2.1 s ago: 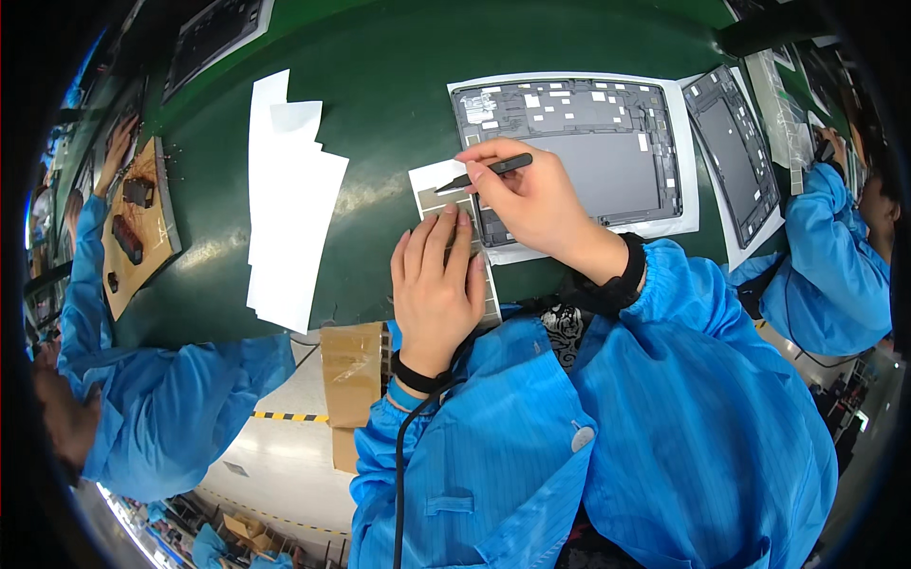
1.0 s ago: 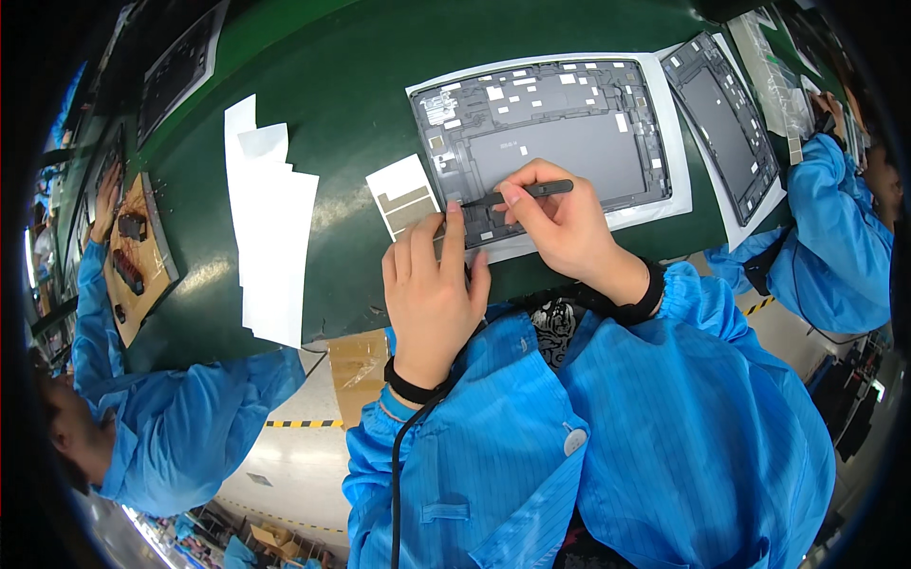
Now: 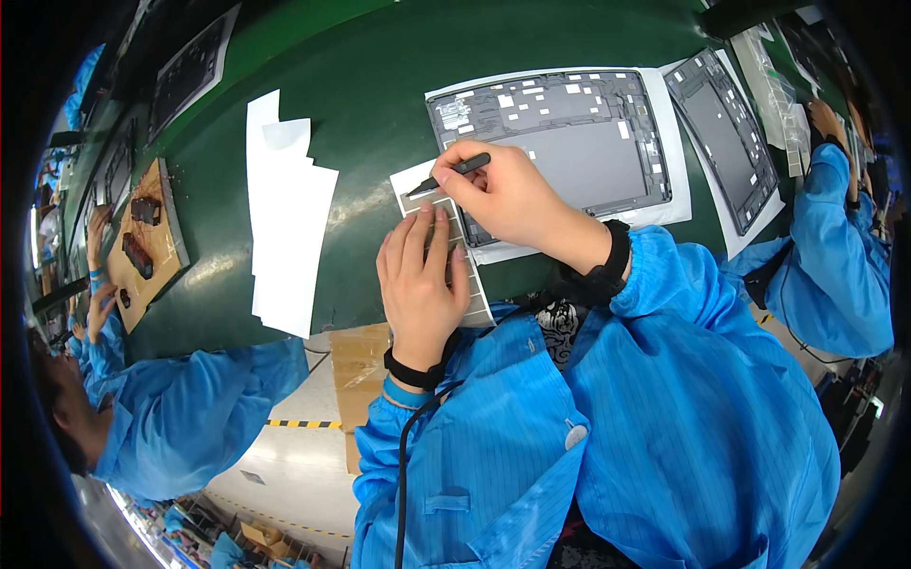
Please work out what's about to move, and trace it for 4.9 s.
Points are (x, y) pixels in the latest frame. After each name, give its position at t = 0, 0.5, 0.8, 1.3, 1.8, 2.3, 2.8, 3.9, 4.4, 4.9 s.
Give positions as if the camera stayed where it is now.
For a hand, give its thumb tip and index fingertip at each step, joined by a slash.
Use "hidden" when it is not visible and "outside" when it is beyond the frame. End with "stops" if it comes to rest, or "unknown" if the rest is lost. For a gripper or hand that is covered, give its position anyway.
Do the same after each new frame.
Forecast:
black tweezers: (450, 174) (460, 169) (685, 142) (692, 162) (692, 163) (712, 166) (666, 150) (664, 150) (661, 155) (669, 149)
gray tablet housing on white liner: (552, 152) (552, 152) (552, 152) (552, 152) (552, 152) (552, 152) (553, 147) outside (132, 135) (132, 135)
left hand: (452, 249)/(441, 211) (450, 249)/(441, 212) (415, 248)/(417, 200) (508, 233)/(512, 183) (646, 220)/(645, 173) (637, 215)/(635, 167) (426, 178)/(410, 192) outside outside outside
right hand: (441, 176)/(439, 177) (454, 162)/(448, 147) (685, 133)/(688, 116) (688, 157)/(691, 149) (685, 160)/(679, 159) (713, 157)/(701, 157) (654, 190)/(652, 164) (650, 199)/(649, 174) (649, 205)/(650, 182) (653, 193)/(655, 172)

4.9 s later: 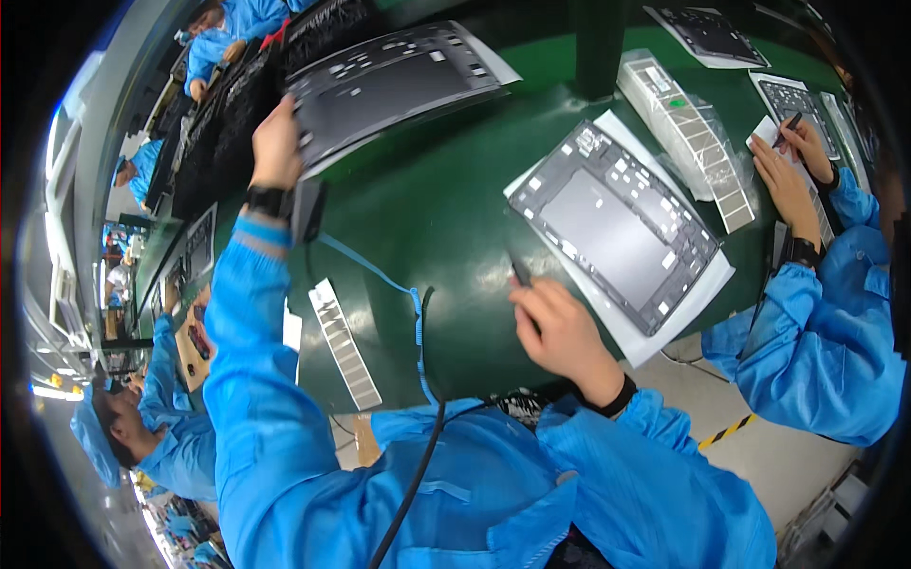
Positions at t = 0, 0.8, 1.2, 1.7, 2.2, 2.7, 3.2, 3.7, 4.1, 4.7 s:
black tweezers: (520, 272) (546, 256) (352, 336) (366, 310) (360, 315) (384, 278) (382, 276) (379, 277) (392, 255) (354, 298)
white strip of gray adhesive pads: (343, 346) (327, 362) (345, 370) (335, 369) (326, 357) stops
gray tablet housing on white liner: (391, 88) (423, 283) stops
left hand: (287, 92)/(307, 95) (346, 356)/(322, 328) (373, 379)/(354, 346) (368, 372)/(355, 341) (369, 372)/(356, 341) (351, 367)/(346, 329) (341, 350)/(342, 328) (361, 324)/(352, 302) (372, 322)/(356, 296) unknown
right hand: (524, 315)/(515, 297) (530, 298)/(524, 277) (346, 330)/(353, 327) (354, 307)/(362, 310) (347, 314)/(356, 314) (370, 272)/(375, 269) (368, 272)/(377, 272) (366, 273)/(377, 274) (377, 244)/(389, 252) (345, 295)/(350, 298)

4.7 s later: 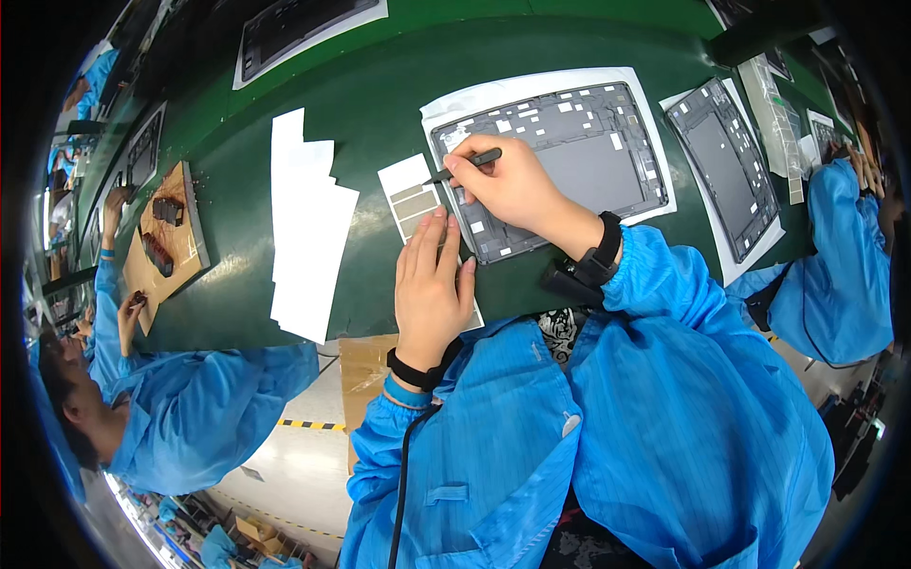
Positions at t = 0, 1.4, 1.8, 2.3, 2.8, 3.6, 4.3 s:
black tweezers: (463, 168) (524, 207) (526, 211) (524, 210) (462, 161) (457, 158) (692, 161)
white strip of gray adhesive pads: (431, 245) (431, 245) (431, 245) (431, 245) (431, 245) (429, 235) (409, 246)
right hand: (450, 162)/(447, 169) (513, 197)/(510, 199) (513, 204)/(512, 205) (515, 199)/(512, 199) (451, 157)/(452, 161) (443, 148)/(440, 151) (695, 153)/(695, 144)

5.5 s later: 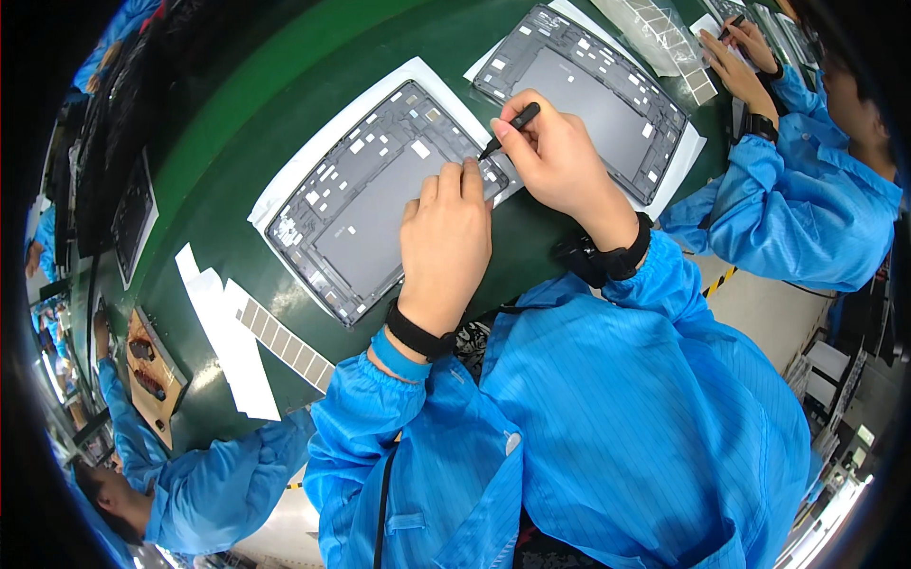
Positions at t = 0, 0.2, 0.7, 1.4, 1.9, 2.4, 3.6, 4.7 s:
black tweezers: (508, 131) (505, 135) (544, 117) (493, 146) (485, 145) (500, 175) (566, 128) (334, 265)
white strip of gray adhesive pads: (280, 341) (280, 341) (280, 341) (280, 341) (280, 341) (280, 341) (265, 340) (295, 328)
gray tablet housing on white liner: (384, 196) (384, 196) (384, 196) (380, 197) (332, 156) (219, 92) hidden hidden
gray tablet housing on white liner: (584, 100) (584, 100) (584, 100) (584, 100) (584, 100) (584, 100) (422, 180) (381, 209)
left hand: (484, 206)/(471, 167) (482, 206)/(471, 166) (481, 199)/(472, 161) (296, 259)/(289, 272) (219, 198)/(223, 201) (176, 109)/(172, 114) (313, 317)/(304, 307) (376, 327)/(350, 295)
right hand: (497, 126)/(507, 123) (496, 130)/(503, 126) (536, 109)/(540, 106) (493, 150)/(506, 139) (482, 151)/(498, 147) (503, 177)/(512, 176) (555, 125)/(567, 124) (320, 276)/(329, 275)

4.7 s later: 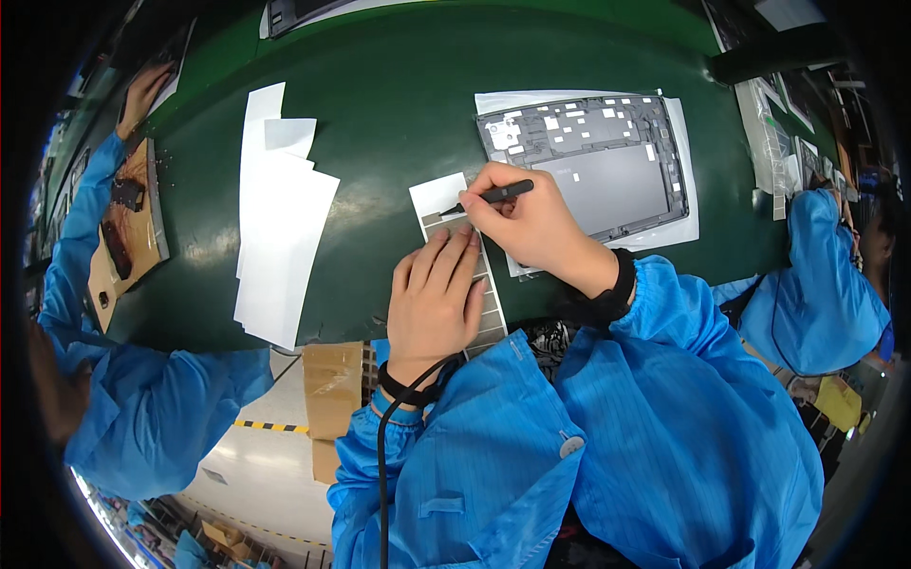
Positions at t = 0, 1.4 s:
black tweezers: (487, 198) (548, 151)
left hand: (478, 282)/(473, 237) (479, 221)/(473, 183)
right hand: (465, 200)/(470, 205) (527, 147)/(535, 143)

